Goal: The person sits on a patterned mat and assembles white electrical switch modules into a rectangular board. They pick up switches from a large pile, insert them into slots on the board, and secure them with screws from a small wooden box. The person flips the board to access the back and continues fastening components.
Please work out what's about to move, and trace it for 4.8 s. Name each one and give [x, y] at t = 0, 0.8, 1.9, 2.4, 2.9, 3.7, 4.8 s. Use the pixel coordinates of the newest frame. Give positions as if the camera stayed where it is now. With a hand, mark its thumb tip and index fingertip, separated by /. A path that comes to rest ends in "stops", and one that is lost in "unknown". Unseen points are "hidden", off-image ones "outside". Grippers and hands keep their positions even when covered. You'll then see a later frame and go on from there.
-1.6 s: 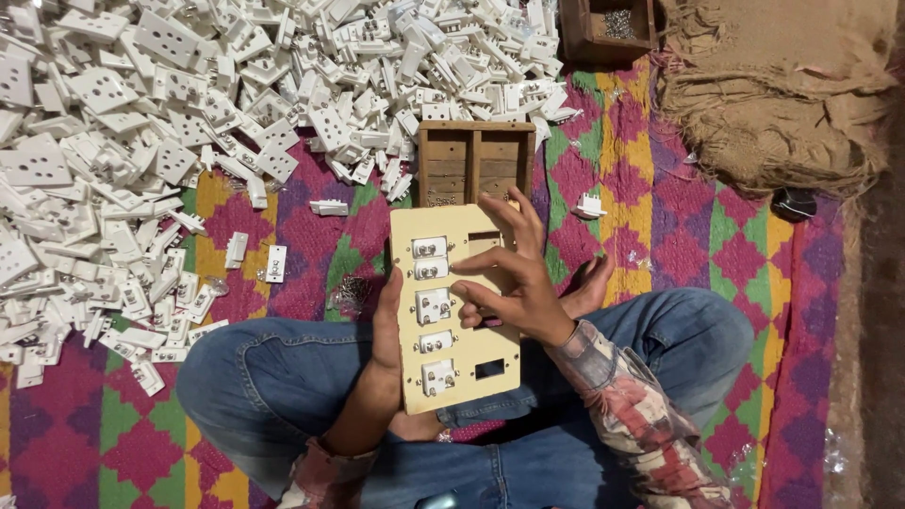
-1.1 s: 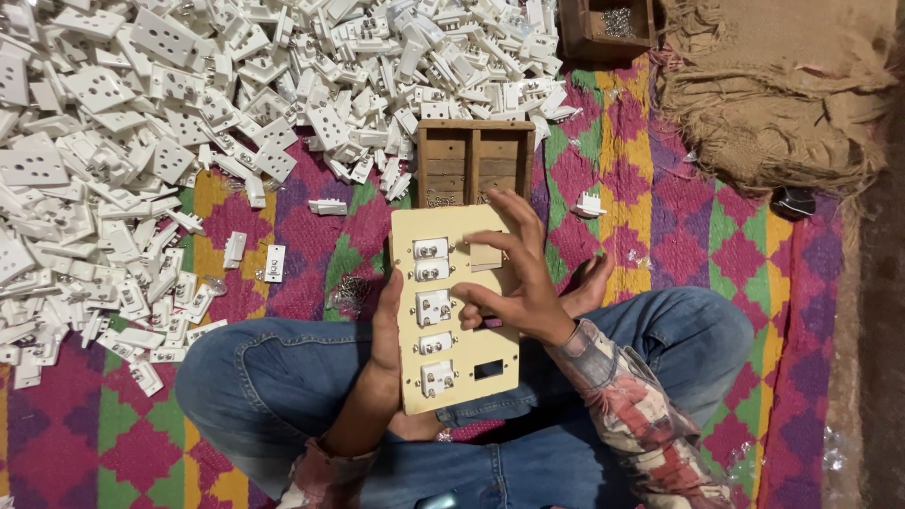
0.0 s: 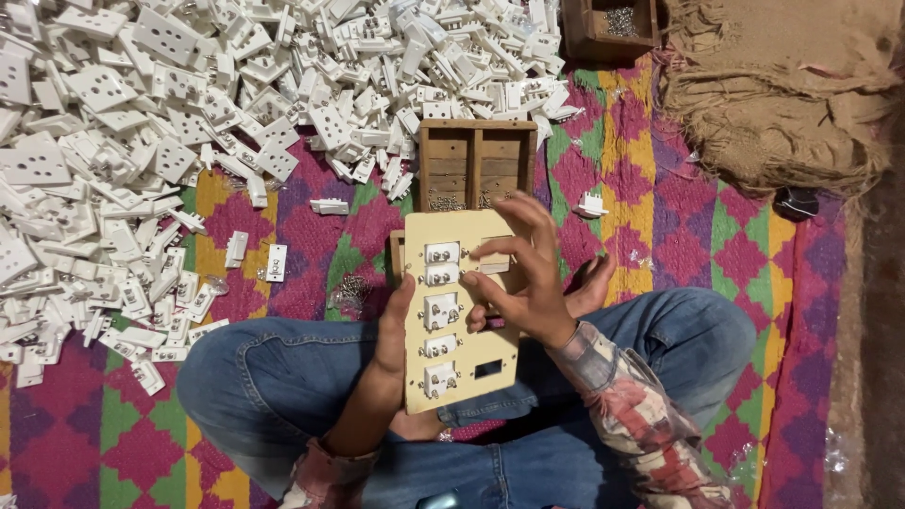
blue and cream switchboard panel with white switches: [461, 310] [469, 286] [478, 277] [482, 277] [454, 298] [461, 307] [462, 310]
left hand: [405, 275]/[470, 274] [471, 330]/[464, 260] [496, 333]/[475, 265] [485, 329]/[473, 262] [413, 278]/[446, 255] [406, 278]/[462, 278] [405, 279]/[470, 283]
right hand: [469, 277]/[479, 253] [489, 270]/[497, 260] [515, 274]/[492, 253] [510, 260]/[496, 267] [456, 285]/[451, 264] [458, 284]/[467, 245] [464, 278]/[473, 261]

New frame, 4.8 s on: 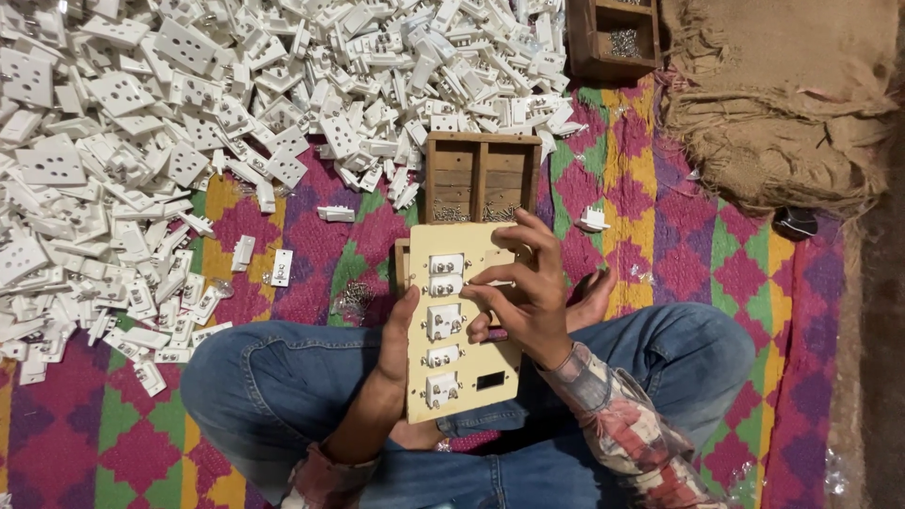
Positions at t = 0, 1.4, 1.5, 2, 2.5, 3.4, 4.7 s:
blue and cream switchboard panel with white switches: [465, 320] [465, 320] [464, 320] [447, 268] [439, 326] [419, 341] [414, 341]
left hand: [410, 287]/[474, 293] [409, 289]/[473, 293] [408, 288]/[473, 292] [432, 334]/[444, 236] [428, 286]/[388, 246] [426, 283]/[398, 261] [423, 284]/[397, 264]
right hand: [467, 288]/[477, 272] [471, 290]/[477, 274] [469, 288]/[478, 274] [478, 275]/[482, 238] [461, 304]/[451, 272] [515, 214]/[525, 209] [438, 288]/[444, 275]

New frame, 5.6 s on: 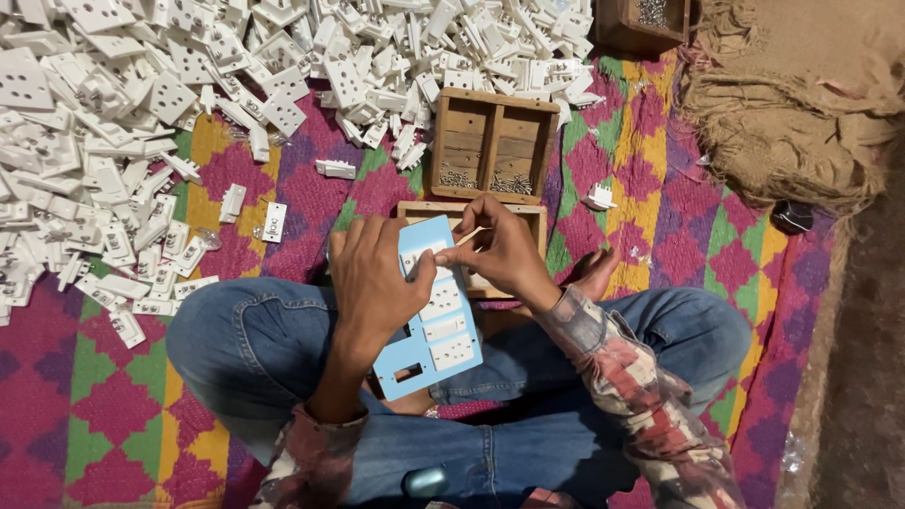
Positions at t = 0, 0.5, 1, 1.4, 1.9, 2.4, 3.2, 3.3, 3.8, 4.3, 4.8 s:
blue and cream switchboard panel with white switches: [416, 307] [416, 309] [419, 307] [419, 310] [437, 263] [433, 268] [359, 265] [360, 265] [374, 271] [412, 264] [458, 239]
left hand: [427, 253]/[403, 227] [430, 256]/[407, 232] [425, 251]/[402, 225] [433, 255]/[412, 230] [505, 287]/[464, 216] [493, 291]/[476, 221] [320, 235]/[347, 174] [319, 234]/[348, 176] [341, 229]/[382, 225] [395, 206]/[437, 159] [466, 221]/[482, 204]
right hand: [440, 257]/[466, 230] [440, 252]/[477, 232] [450, 246]/[457, 225] [450, 258]/[458, 258] [495, 223]/[495, 217] [490, 231]/[488, 223] [472, 149]/[474, 137] [472, 147]/[475, 140] [467, 155]/[477, 142] [485, 121]/[499, 111] [493, 205]/[484, 189]

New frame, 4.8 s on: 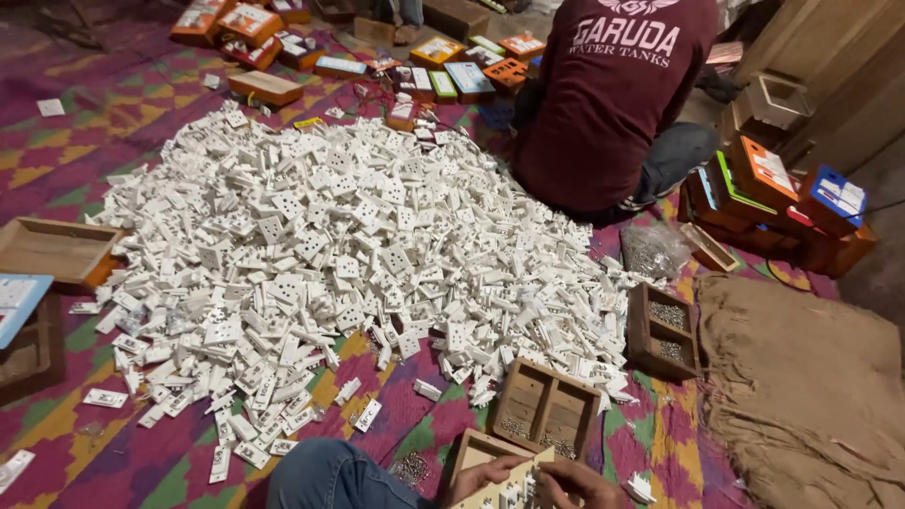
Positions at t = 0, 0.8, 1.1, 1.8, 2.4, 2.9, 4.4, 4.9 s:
blue and cream switchboard panel with white switches: [509, 489] [533, 468] [534, 469] [531, 475] [527, 485] [522, 485] [513, 506] outside
left hand: [523, 466]/[536, 457] [559, 471]/[576, 449] [560, 473]/[583, 450] [547, 477]/[574, 446] [532, 481]/[560, 449] [529, 463]/[550, 445] [524, 482]/[537, 462] [525, 488]/[537, 466]
right hand: [542, 472]/[537, 454] [536, 456]/[537, 450] [537, 462]/[541, 455] [540, 464]/[542, 459] [543, 473]/[545, 468] stops

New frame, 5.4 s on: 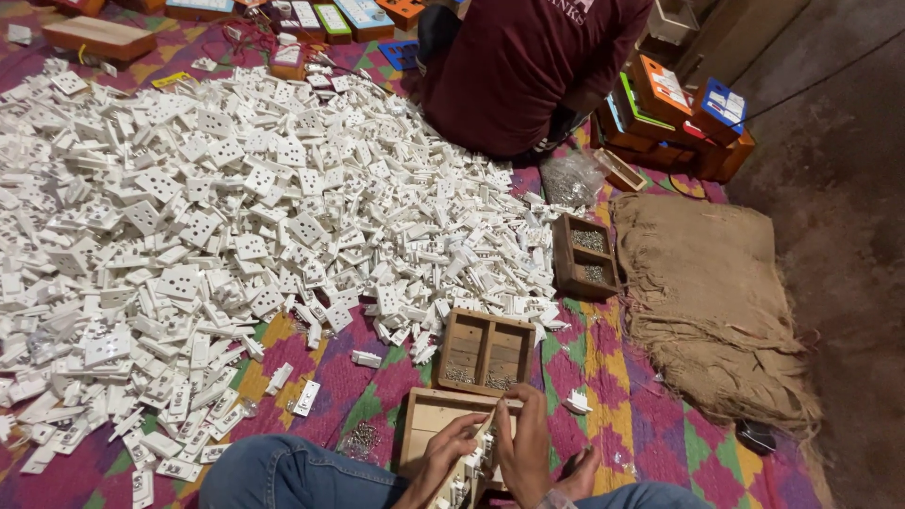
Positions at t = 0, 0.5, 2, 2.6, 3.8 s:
blue and cream switchboard panel with white switches: [472, 460] [437, 501] [437, 499] [436, 499] [463, 443]
left hand: [482, 427]/[497, 403] [423, 439]/[471, 427] [435, 439]/[479, 426] [431, 441]/[481, 426] outside/[514, 486]
right hand: [500, 400]/[510, 389] [487, 468]/[481, 414] [483, 474]/[495, 426] [482, 478]/[491, 430] [577, 480]/[577, 473]

